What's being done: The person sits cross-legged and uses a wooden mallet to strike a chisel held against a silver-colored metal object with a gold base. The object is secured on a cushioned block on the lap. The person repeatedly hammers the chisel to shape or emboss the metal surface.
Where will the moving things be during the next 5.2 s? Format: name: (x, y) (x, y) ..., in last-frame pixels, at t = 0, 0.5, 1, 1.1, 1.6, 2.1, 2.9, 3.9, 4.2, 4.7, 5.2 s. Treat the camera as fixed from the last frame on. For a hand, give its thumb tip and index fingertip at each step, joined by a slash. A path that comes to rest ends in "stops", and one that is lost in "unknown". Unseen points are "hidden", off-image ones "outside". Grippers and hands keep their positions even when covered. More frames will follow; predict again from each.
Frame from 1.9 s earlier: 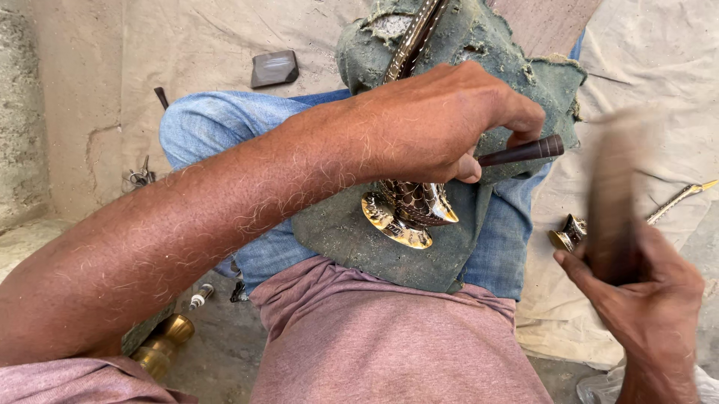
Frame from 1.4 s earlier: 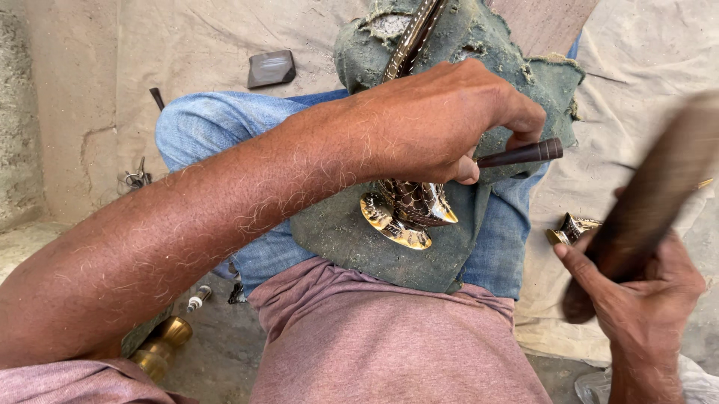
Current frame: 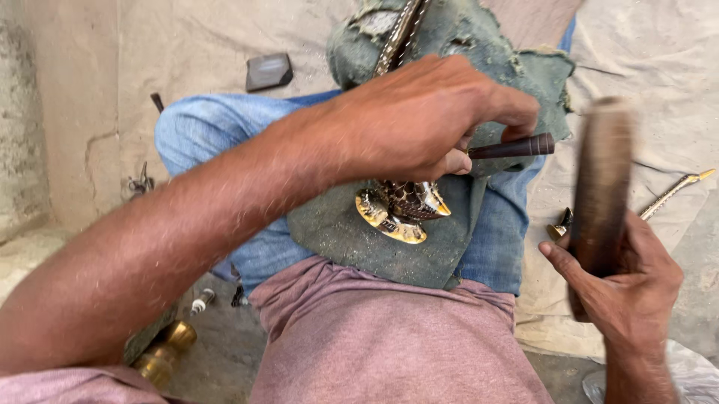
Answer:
wooden mallet stick: (600, 208) (633, 244) (595, 217) (643, 210) (602, 217) (639, 216) (646, 214) (627, 196) (589, 197) (593, 199) (598, 198)
dark-handled chisel: (506, 149) (501, 155) (503, 157) (504, 158) (504, 160) (504, 158) (502, 155) (501, 163) (505, 164) stops
left hand: (464, 167)/(511, 131) (471, 176)/(522, 128) (460, 179)/(521, 137) (466, 180)/(523, 137) (463, 179)/(517, 143) (465, 178)/(522, 142) (458, 176)/(508, 135) (461, 188)/(501, 144) (469, 190)/(519, 140) (465, 192)/(513, 144) (468, 195)/(516, 148)
right hand: (558, 252)/(595, 215) (554, 272)/(592, 219) (560, 276)/(585, 258) (561, 261)/(582, 247) (552, 270)/(575, 251) (556, 267)/(570, 251) (559, 265)/(577, 246) (546, 254)/(568, 226) (579, 248)/(595, 223) (571, 250)/(587, 232) (573, 251)/(588, 230)

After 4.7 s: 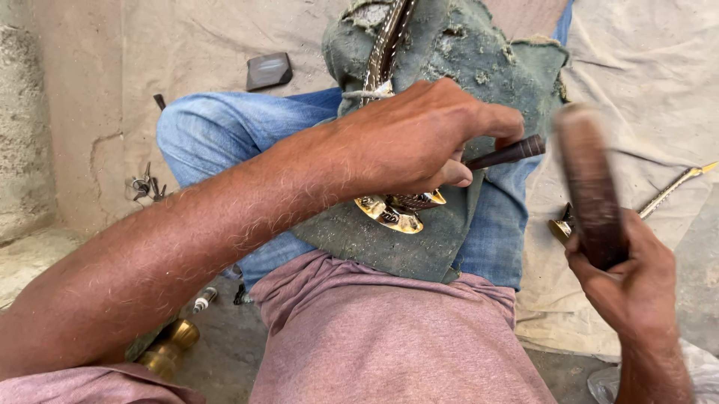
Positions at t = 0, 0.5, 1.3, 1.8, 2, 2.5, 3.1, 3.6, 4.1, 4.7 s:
wooden mallet stick: (592, 191) (597, 190) (626, 270) (653, 269) (663, 209) outside outside (665, 130) (712, 125) (700, 105)
dark-handled chisel: (501, 155) (497, 159) (269, 139) (425, 125) (448, 118) (427, 121) (436, 125) (442, 127) stops
left hand: (461, 183)/(508, 133) (464, 185)/(511, 137) (265, 156)/(264, 126) (417, 159)/(431, 107) (431, 157)/(451, 97) (428, 159)/(434, 94) (429, 160)/(437, 92) (432, 163)/(441, 95) (435, 167)/(441, 103) (432, 166)/(440, 105)
right hand: (570, 243)/(586, 224) (573, 244)/(587, 222) (544, 250)/(563, 254) (524, 258)/(542, 256) (563, 262)/(586, 247) (632, 249)/(660, 235) outside/(715, 268) outside outside outside

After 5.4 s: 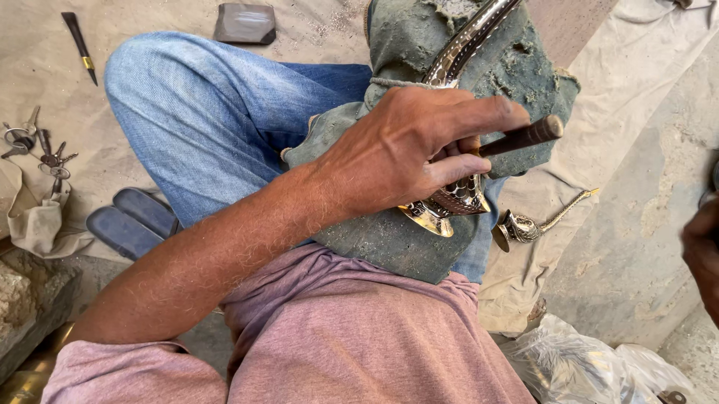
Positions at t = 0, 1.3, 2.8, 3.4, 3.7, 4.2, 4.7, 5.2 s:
wooden mallet stick: (715, 185) outside (581, 301) (572, 217) (579, 218) (558, 226) (582, 228) (538, 233)
dark-handled chisel: (513, 139) (510, 143) (460, 119) (544, 159) (527, 158) (526, 176) stops
left hand: (485, 173)/(523, 113) (476, 174)/(516, 119) (449, 158)/(463, 104) (517, 183)/(559, 141) (497, 181)/(538, 141) (486, 191)/(536, 163) (488, 194)/(538, 167) (487, 188)/(532, 164)
right hand: (695, 255)/(679, 288) (626, 273)/(618, 254) (486, 275)/(501, 275) (495, 251)/(509, 242) (506, 253)/(526, 234) (518, 262)/(538, 249) (516, 262)/(531, 248) (508, 267)/(521, 252)

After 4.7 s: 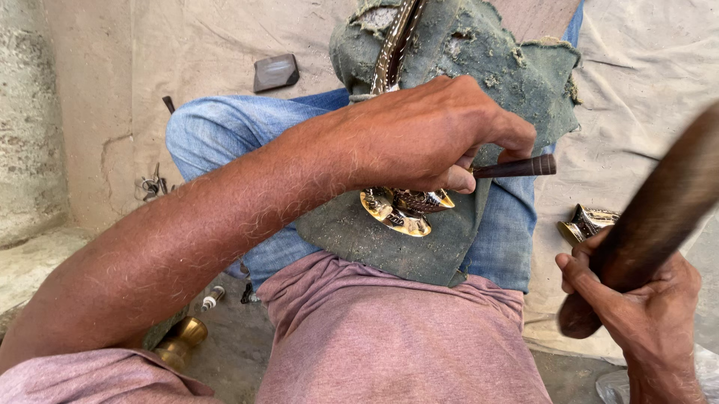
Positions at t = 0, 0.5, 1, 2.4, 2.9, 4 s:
wooden mallet stick: (649, 219) (590, 229) (639, 218) (623, 213) (613, 219) (635, 218)
dark-handled chisel: (509, 168) (508, 165) (509, 159) (508, 154) (508, 153) (512, 166)
left hand: (468, 189)/(516, 153) (466, 183)/(509, 150) (475, 184)/(520, 145) (464, 172)/(512, 133) (461, 175)/(508, 136) (469, 189)/(512, 150)
right hand: (559, 265)/(581, 248) (552, 271)/(572, 252) (556, 272)/(576, 258) (560, 246)/(580, 233) (559, 265)/(577, 250) (576, 260)/(596, 245)

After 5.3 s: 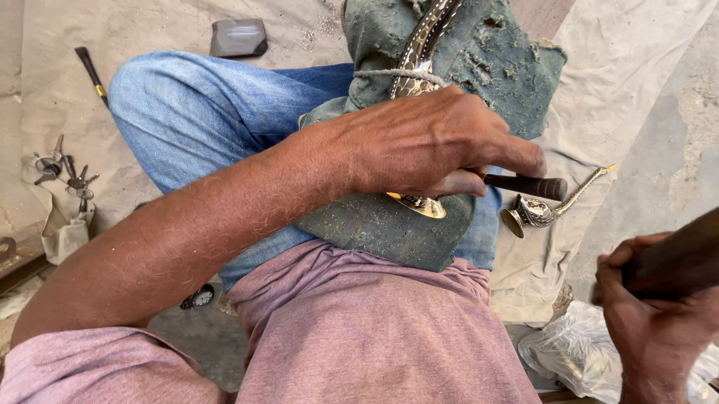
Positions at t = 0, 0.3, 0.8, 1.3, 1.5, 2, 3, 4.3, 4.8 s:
wooden mallet stick: (674, 260) (620, 233) (660, 258) (655, 256) (651, 253) (661, 250) (643, 212) (612, 211) (639, 214)
dark-handled chisel: (519, 184) (518, 184) (520, 178) (517, 174) (518, 172) (514, 173) (513, 172) (508, 172) (505, 174)
left hand: (483, 204)/(541, 166) (484, 204)/(552, 171) (483, 197)/(545, 160) (482, 195)/(541, 156) (481, 194)/(540, 153) (484, 196)/(541, 155) (484, 193)/(540, 152) (478, 195)/(536, 154) (475, 193)/(526, 156)
right hand: (606, 263)/(633, 255) (603, 262)/(628, 259) (593, 250)/(625, 244) (594, 249)/(621, 241) (598, 247)/(619, 241) (598, 243)/(616, 242) (595, 243)/(619, 230) (607, 242)/(623, 229) (604, 239)/(627, 231)

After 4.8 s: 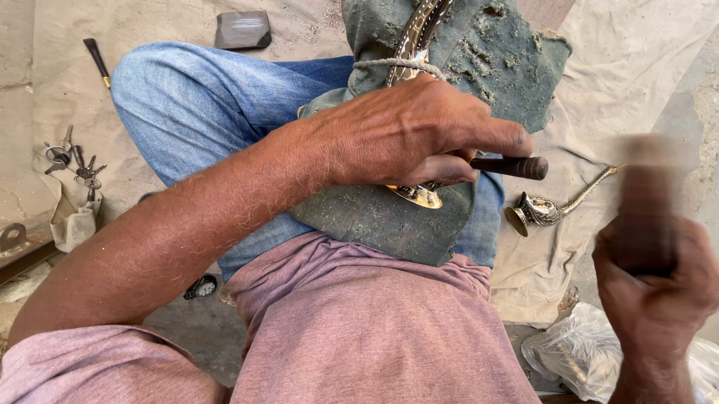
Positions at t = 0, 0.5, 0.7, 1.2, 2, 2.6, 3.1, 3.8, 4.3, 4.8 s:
wooden mallet stick: (645, 211) (670, 219) (651, 192) (669, 223) (664, 232) (662, 234) (615, 215) (657, 251) (645, 268) (616, 247)
dark-handled chisel: (503, 166) (514, 150) (515, 154) (518, 147) (516, 151) (515, 156) (514, 161) (512, 147) (541, 138) (516, 151)
left hand: (473, 186)/(524, 148) (486, 175)/(534, 130) (483, 178)/(540, 132) (484, 173)/(534, 122) (482, 177)/(536, 128) (482, 177)/(540, 132) (481, 179)/(539, 136) (481, 171)/(529, 122) (502, 168)/(563, 105) (484, 178)/(528, 133)
right hand: (608, 237)/(632, 229) (590, 242)/(614, 230) (605, 232)/(627, 222) (602, 233)/(626, 214) (608, 236)/(650, 206) (602, 242)/(641, 220) (586, 245)/(613, 224) (598, 245)/(644, 226) (604, 239)/(652, 217) (558, 266)/(593, 232)

